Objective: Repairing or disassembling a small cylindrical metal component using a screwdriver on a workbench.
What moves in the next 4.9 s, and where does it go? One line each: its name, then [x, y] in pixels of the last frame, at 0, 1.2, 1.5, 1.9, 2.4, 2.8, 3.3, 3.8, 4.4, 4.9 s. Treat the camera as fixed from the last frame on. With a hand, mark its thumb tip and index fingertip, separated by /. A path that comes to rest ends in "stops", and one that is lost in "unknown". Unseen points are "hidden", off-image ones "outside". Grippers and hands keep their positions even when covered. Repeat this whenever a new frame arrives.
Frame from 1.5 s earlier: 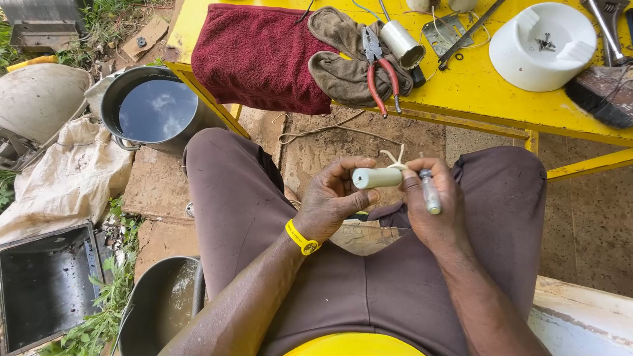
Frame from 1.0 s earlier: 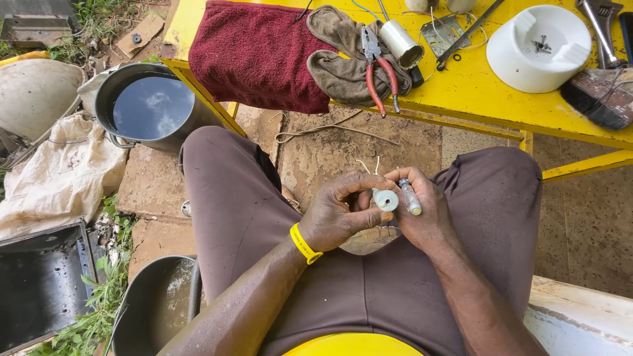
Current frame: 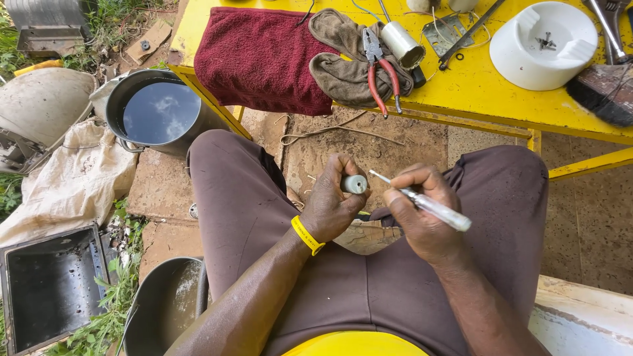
small metal cylinder with wired plastic cap: [354, 184] [361, 192] [362, 194] [367, 207] [370, 209] [365, 204] [358, 197] [353, 193] [358, 190] [356, 202]
clear-handled tester screwdriver: [423, 202] [424, 200] [416, 206] [416, 181] [425, 172] [421, 190] [417, 191] [420, 187] [415, 197] [404, 197]
left hand: [367, 193]/[356, 178] [383, 195]/[367, 193] [381, 197]/[367, 192] [391, 209]/[372, 202] [394, 213]/[380, 206] [387, 206]/[371, 201] [380, 197]/[363, 194] [379, 200]/[363, 193] [382, 192]/[361, 187] [368, 209]/[359, 199]
right hand: [391, 190]/[396, 181] [383, 199]/[382, 193] [383, 201]/[379, 191] [388, 194]/[381, 190] [394, 186]/[394, 180] [385, 194]/[387, 191] [374, 193]/[378, 190] [382, 190]/[387, 187] [372, 188]/[382, 186] [367, 200]/[369, 196]

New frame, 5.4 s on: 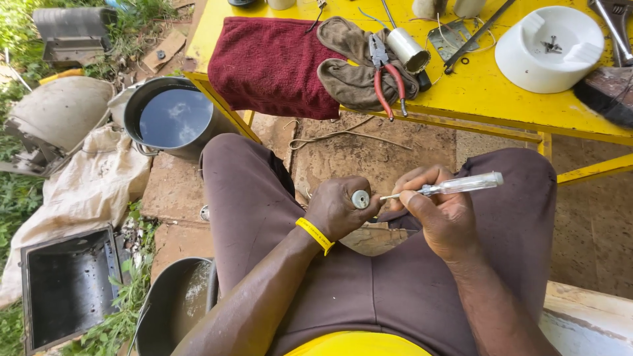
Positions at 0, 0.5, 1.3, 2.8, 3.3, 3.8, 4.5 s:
small metal cylinder with wired plastic cap: [360, 200] [360, 203] [356, 196] [327, 157] [311, 167] [317, 165] [280, 155]
clear-handled tester screwdriver: [443, 187] [410, 205] [400, 188] [381, 182] [348, 199] [353, 194] [332, 193]
left hand: [377, 198]/[364, 203] [378, 208]/[362, 203] [369, 198]/[357, 196] [304, 140]/[343, 157] [292, 138]/[315, 158] [301, 135]/[324, 154] [257, 134]/[283, 147]
right hand: [399, 196]/[407, 190] [371, 205]/[376, 198] [382, 188]/[380, 180] [377, 192]/[377, 169] [350, 207]/[344, 186] [358, 199]/[349, 183] [343, 205]/[334, 188]

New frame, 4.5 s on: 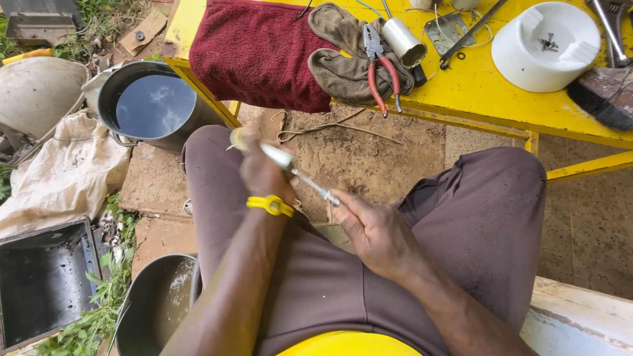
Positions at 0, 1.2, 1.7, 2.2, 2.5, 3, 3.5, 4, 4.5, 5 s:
small metal cylinder with wired plastic cap: [272, 153] [305, 152] [317, 156] [283, 143] [338, 168] [356, 186] [354, 185] [357, 193] [359, 206] [358, 203]
clear-handled tester screwdriver: [326, 195] [356, 191] [351, 187] [372, 186] [397, 183] [393, 188] [413, 182] [407, 184] [399, 192] [403, 191]
left hand: [247, 131]/[275, 144] [295, 124]/[307, 144] [307, 130]/[321, 145] [274, 118]/[283, 132] [364, 173]/[350, 168] [374, 196]/[358, 187] [369, 195]/[362, 185] [378, 200]/[369, 191] [376, 222]/[375, 213] [376, 219]/[379, 211]
right hand: [337, 207]/[328, 189] [357, 203]/[358, 180] [365, 195]/[353, 196] [370, 200]/[370, 178] [393, 176]/[393, 173] [373, 183]/[376, 173] [393, 171]/[391, 181] [387, 174]/[383, 169] [372, 187]/[377, 191] [376, 179]/[378, 183]

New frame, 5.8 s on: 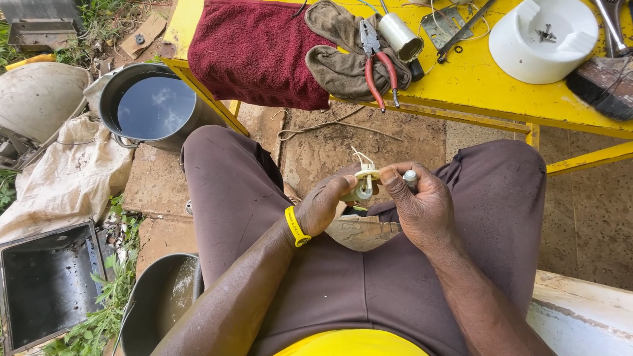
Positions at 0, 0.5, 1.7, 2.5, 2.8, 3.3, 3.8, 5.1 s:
small metal cylinder with wired plastic cap: [363, 191] [367, 190] [344, 177] [347, 181] [347, 180] [357, 183] [359, 186] [359, 192]
clear-handled tester screwdriver: [409, 179] [410, 178] [408, 192] [418, 181] [415, 177] [420, 172] [426, 171] [425, 178]
left hand: [355, 185]/[375, 174] [357, 188]/[379, 182] [377, 189]/[361, 188] [377, 185]/[363, 182] [375, 184]/[361, 180] [370, 192]/[368, 181] [367, 197]/[369, 179] [378, 209]/[383, 200]
right hand: [383, 169]/[382, 171] [383, 170]/[382, 172] [422, 156]/[394, 164] [397, 176]/[395, 167] [391, 175]/[388, 170] [400, 171]/[400, 169] [393, 176]/[392, 170] [388, 187]/[392, 183]

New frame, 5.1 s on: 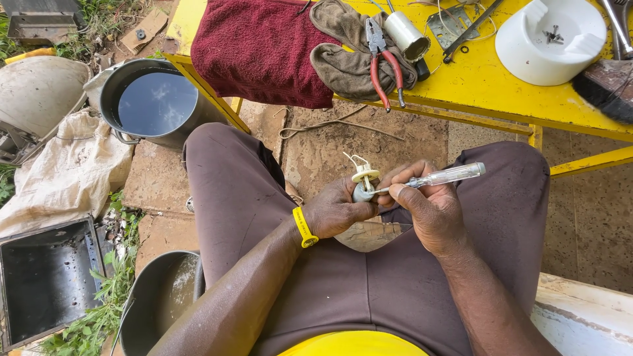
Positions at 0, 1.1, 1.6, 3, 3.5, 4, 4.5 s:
clear-handled tester screwdriver: [431, 179] [427, 180] [429, 180] [425, 183] [429, 178] [419, 187] [434, 180]
left hand: [383, 210]/[388, 201] [378, 208]/[380, 196] [379, 208]/[382, 195] [380, 212]/[382, 201] [387, 212]/[389, 202] [379, 209]/[382, 200] [378, 196]/[382, 187]
right hand: [393, 187]/[397, 183] [384, 190]/[390, 187] [390, 188]/[393, 186] [387, 189]/[390, 187] [393, 185]/[396, 185] [377, 193]/[382, 189] [395, 176]/[396, 168]

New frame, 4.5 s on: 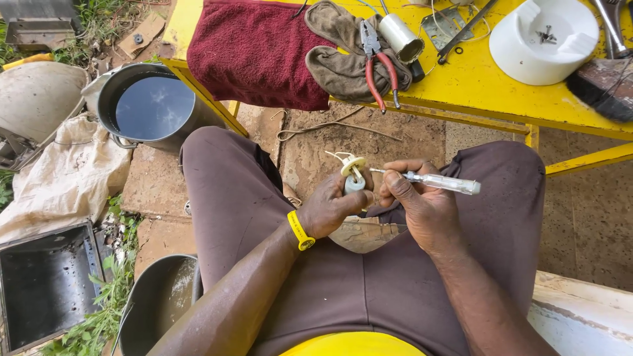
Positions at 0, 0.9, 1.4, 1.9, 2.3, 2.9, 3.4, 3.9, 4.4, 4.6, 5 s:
small metal cylinder with wired plastic cap: [354, 184] [340, 176] [350, 177] [352, 177] [345, 177] [344, 176] [349, 182] [337, 177] [339, 182] stops
clear-handled tester screwdriver: [428, 180] [422, 187] [414, 184] [420, 181] [416, 181] [412, 179] [418, 172] [418, 173] [428, 163] [469, 124] [489, 106]
left hand: [373, 197]/[377, 188] [368, 193]/[360, 180] [353, 173]/[364, 166] [357, 160]/[364, 170] [351, 160]/[358, 167] [341, 159]/[361, 143] [359, 166]/[356, 154] [325, 141]/[356, 153] [344, 157]/[353, 153] [346, 159]/[357, 154] [350, 160]/[359, 156]
right hand: [389, 177]/[390, 169] [406, 175]/[387, 171] [388, 186]/[384, 170] [392, 180]/[386, 170] [393, 176]/[386, 165] [394, 175]/[395, 163] [394, 173]/[396, 164] [400, 170]/[397, 155] [421, 166]/[422, 148] [465, 128]/[479, 127] [497, 103]/[500, 108]

